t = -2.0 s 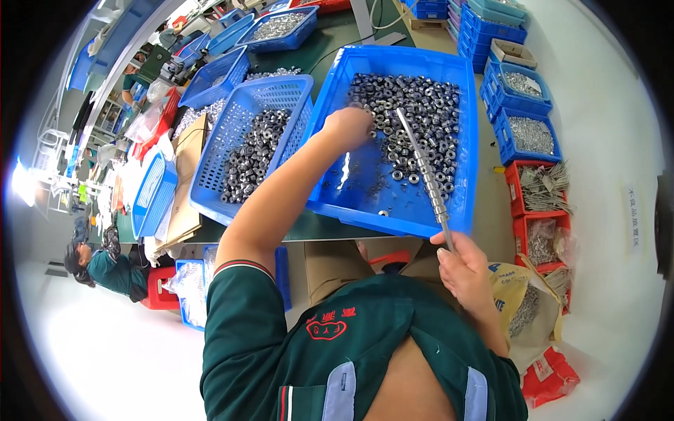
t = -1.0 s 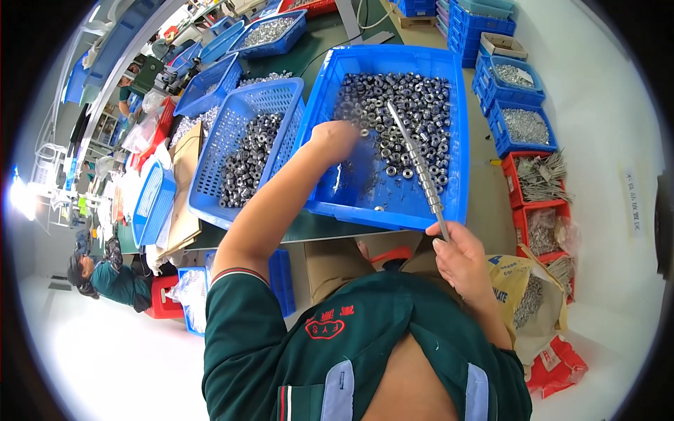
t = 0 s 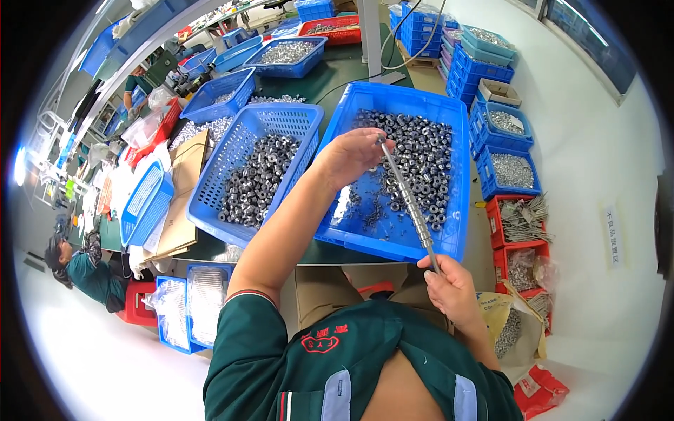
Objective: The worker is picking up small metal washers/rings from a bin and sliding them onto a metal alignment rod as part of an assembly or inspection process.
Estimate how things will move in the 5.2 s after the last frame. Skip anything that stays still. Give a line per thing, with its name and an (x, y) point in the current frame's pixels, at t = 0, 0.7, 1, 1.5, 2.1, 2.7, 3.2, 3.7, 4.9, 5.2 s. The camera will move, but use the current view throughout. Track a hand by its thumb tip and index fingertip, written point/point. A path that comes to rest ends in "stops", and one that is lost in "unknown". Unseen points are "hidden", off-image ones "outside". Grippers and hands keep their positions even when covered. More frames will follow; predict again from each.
metal alignment rod: (416, 216) (421, 216) (423, 218) (428, 221) (428, 222) (421, 222) (426, 229) (423, 222) (428, 228) (427, 228)
small metal ring: (381, 139) (402, 174) hidden hidden hidden hidden hidden hidden hidden hidden
small metal ring: hidden hidden hidden hidden (378, 140) (390, 146) (390, 152) (389, 142) (374, 130) (373, 131)
left hand: (371, 134)/(381, 133) (383, 148)/(391, 145) (360, 168)/(362, 164) (354, 176)/(355, 175) (372, 132)/(377, 139) (383, 140)/(386, 141) (383, 146)/(390, 147) (381, 135)/(390, 140) (365, 121)/(376, 119) (363, 122)/(377, 121)

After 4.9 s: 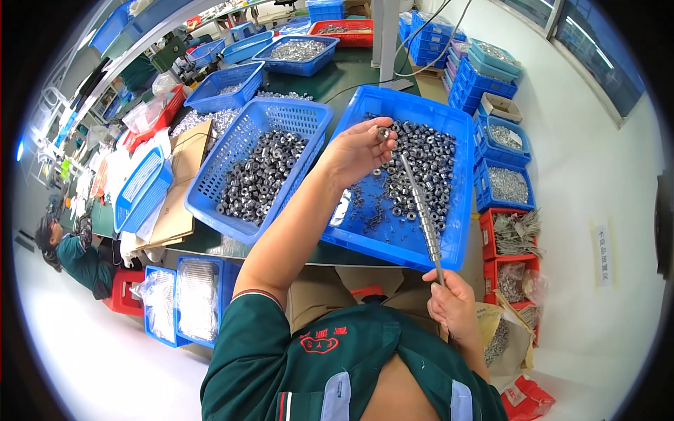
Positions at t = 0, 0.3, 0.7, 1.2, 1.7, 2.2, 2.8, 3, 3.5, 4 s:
metal alignment rod: (430, 234) (429, 233) (426, 233) (420, 227) (424, 221) (425, 218) (438, 233) (438, 233) (436, 235) (427, 232)
small metal ring: (383, 134) (383, 135) (381, 133) (387, 137) (406, 162) (409, 168) hidden hidden hidden hidden
left hand: (376, 125)/(386, 123) (375, 125)/(387, 126) (373, 124)/(385, 126) (380, 129)/(386, 133) (400, 153)/(409, 153) (394, 142)/(404, 147) (372, 170)/(372, 169) (373, 176)/(373, 173) (388, 139)/(392, 141) (389, 137)/(391, 141)
right hand: (436, 286)/(426, 279) (435, 288)/(426, 279) (434, 289)/(425, 280) (430, 283)/(420, 275) (429, 273)/(419, 266) (431, 274)/(421, 267) (442, 287)/(434, 279) (442, 286)/(433, 279) (439, 286)/(431, 280) (434, 284)/(425, 278)

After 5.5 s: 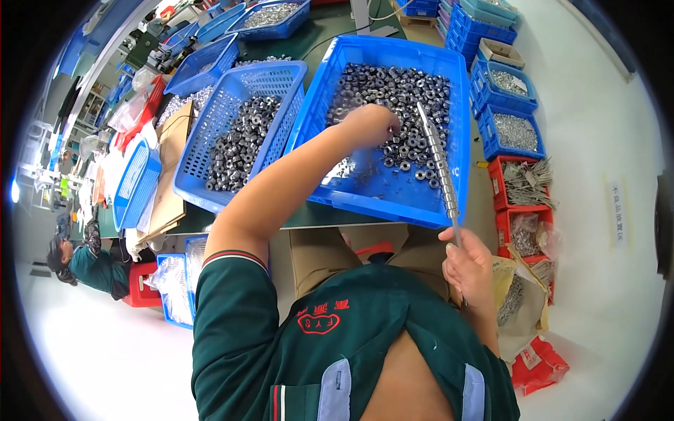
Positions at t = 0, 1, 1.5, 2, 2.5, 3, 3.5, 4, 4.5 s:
metal alignment rod: (445, 186) (435, 186) (422, 181) (422, 184) (424, 158) (312, 124) (284, 131) (233, 179) (418, 172)
small metal ring: hidden (375, 87) (380, 96) (393, 114) hidden hidden hidden hidden hidden
left hand: (388, 136)/(392, 131) (370, 85)/(382, 86) (376, 82)/(389, 91) (390, 100)/(397, 105) (356, 112)/(379, 86) (294, 123)/(309, 97) (283, 135)/(296, 115) (286, 118)/(295, 99) (318, 78)/(324, 55)
right hand: (452, 246)/(444, 237) (443, 247)/(435, 238) (434, 247)/(426, 236) (431, 245)/(423, 236) (434, 219)/(426, 210) (309, 135)/(309, 141) (259, 125)/(269, 130) (241, 176)/(248, 200) (432, 226)/(421, 233)

